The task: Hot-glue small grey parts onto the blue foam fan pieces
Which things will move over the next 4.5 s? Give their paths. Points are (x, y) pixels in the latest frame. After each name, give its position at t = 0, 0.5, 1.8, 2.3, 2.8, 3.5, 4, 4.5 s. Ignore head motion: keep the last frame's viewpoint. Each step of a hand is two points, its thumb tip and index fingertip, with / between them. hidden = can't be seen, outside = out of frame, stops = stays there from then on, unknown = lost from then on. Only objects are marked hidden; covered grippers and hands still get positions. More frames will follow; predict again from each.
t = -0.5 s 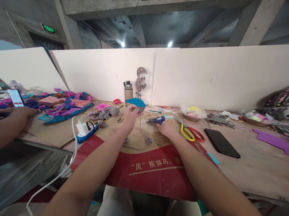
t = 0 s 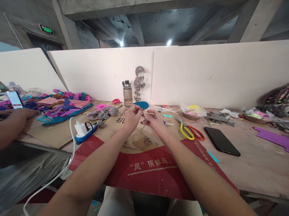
blue foam crescent fan piece: (141, 105) (143, 105) (144, 104) (144, 106) (151, 106) (155, 107) (156, 107) (132, 96)
grey yarn strand: (146, 138) (150, 138) (151, 139) (151, 139) (151, 138) (151, 139) (150, 139) (134, 144)
left hand: (142, 110)/(140, 111) (145, 110)/(143, 112) (146, 110)/(144, 112) (145, 110)/(146, 112) (151, 117)/(151, 115) (152, 113)/(149, 114) (149, 111)/(147, 112) (127, 102)/(127, 102)
right hand: (145, 114)/(148, 112) (154, 112)/(154, 114) (154, 111)/(153, 114) (151, 112)/(151, 114) (150, 113)/(149, 115) (152, 114)/(152, 115) (152, 114)/(152, 116) (144, 120)/(142, 123)

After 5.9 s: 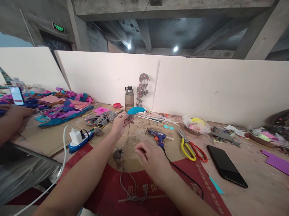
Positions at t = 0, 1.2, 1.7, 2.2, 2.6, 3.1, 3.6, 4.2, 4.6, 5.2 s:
blue foam crescent fan piece: (135, 111) (135, 113) (145, 116) (144, 117) (145, 117) (146, 118) (148, 119) (148, 119) (147, 118) (146, 117)
dark blue hot glue gun: (158, 137) hidden (170, 119) (161, 124) (157, 128) stops
grey yarn strand: (129, 187) (132, 193) stops
left hand: (130, 115)/(127, 117) (129, 117)/(128, 118) (139, 118)/(136, 120) (141, 120)/(138, 121) (142, 120)/(139, 122) (143, 121)/(139, 122) (143, 121)/(141, 123) (143, 121)/(140, 123) (142, 120)/(138, 121) (140, 120)/(137, 120)

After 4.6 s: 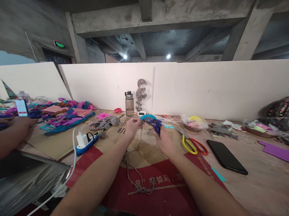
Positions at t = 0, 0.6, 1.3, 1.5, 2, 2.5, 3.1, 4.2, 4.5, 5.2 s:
blue foam crescent fan piece: (147, 117) (146, 116) (145, 114) (145, 115) (153, 119) (157, 119) (158, 120) (158, 119) (160, 119) (161, 120)
dark blue hot glue gun: (156, 124) (156, 124) (158, 124) (158, 129) (156, 134) stops
left hand: (143, 119)/(140, 121) (141, 119)/(138, 120) (140, 117)/(137, 120) (140, 117)/(138, 119) (147, 123)/(145, 121) (150, 121)/(147, 123) (150, 120)/(148, 123) (149, 121)/(148, 122) (150, 120)/(149, 122) (141, 118)/(140, 122)
right hand: (156, 131)/(156, 128) (156, 131)/(157, 127) (157, 131)/(158, 127) (157, 134)/(158, 136) (150, 127)/(154, 125) (155, 124)/(155, 127) (157, 124)/(156, 127) (158, 125)/(157, 127) (159, 125)/(159, 127) (161, 124)/(161, 127)

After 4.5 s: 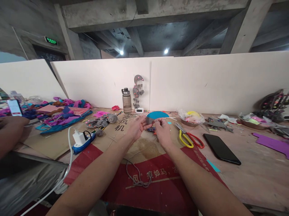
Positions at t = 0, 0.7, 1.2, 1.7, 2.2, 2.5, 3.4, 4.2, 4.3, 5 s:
blue foam crescent fan piece: (156, 115) (158, 116) (158, 115) (158, 116) (158, 116) (158, 116) (157, 117) (156, 117) (156, 117) (148, 116)
left hand: (146, 116)/(146, 118) (138, 115)/(137, 118) (137, 116)/(137, 117) (136, 116)/(134, 118) (138, 117)/(136, 117) (138, 114)/(136, 118) (137, 117)/(137, 114) (150, 122)/(148, 121) (149, 122)/(146, 121) (150, 124)/(149, 127)

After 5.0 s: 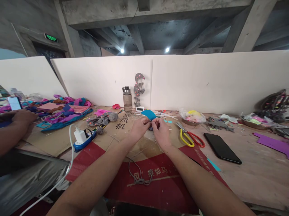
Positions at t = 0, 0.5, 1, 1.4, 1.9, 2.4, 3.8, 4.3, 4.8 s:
blue foam crescent fan piece: (149, 115) (147, 114) (148, 114) (136, 110) (132, 108) (132, 108) (137, 110) stops
dark blue hot glue gun: (151, 128) (151, 128) (151, 128) (151, 128) (156, 129) (159, 117) (153, 118) stops
left hand: (151, 123)/(150, 126) (152, 121)/(149, 121) (151, 120)/(147, 122) (140, 113)/(136, 115) (135, 112)/(132, 114) (135, 112)/(132, 114) (140, 116)/(138, 117) stops
right hand: (154, 122)/(153, 123) (155, 122)/(155, 124) (155, 122)/(155, 124) (146, 130)/(146, 135) (157, 132)/(161, 133) (159, 125)/(159, 122) (151, 125)/(152, 118) stops

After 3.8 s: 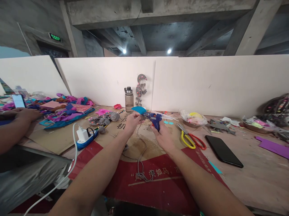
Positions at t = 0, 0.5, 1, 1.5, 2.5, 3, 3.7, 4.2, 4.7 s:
dark blue hot glue gun: (155, 119) (156, 119) (156, 119) (157, 119) (155, 120) (156, 119) (157, 118) (159, 118) (158, 126)
right hand: (154, 126)/(154, 119) (154, 126)/(154, 119) (155, 126)/(154, 119) (156, 126)/(156, 118) (153, 126)/(153, 121) (155, 126)/(155, 118) (156, 126)/(157, 118) (157, 125)/(158, 119) (157, 131)/(160, 132)

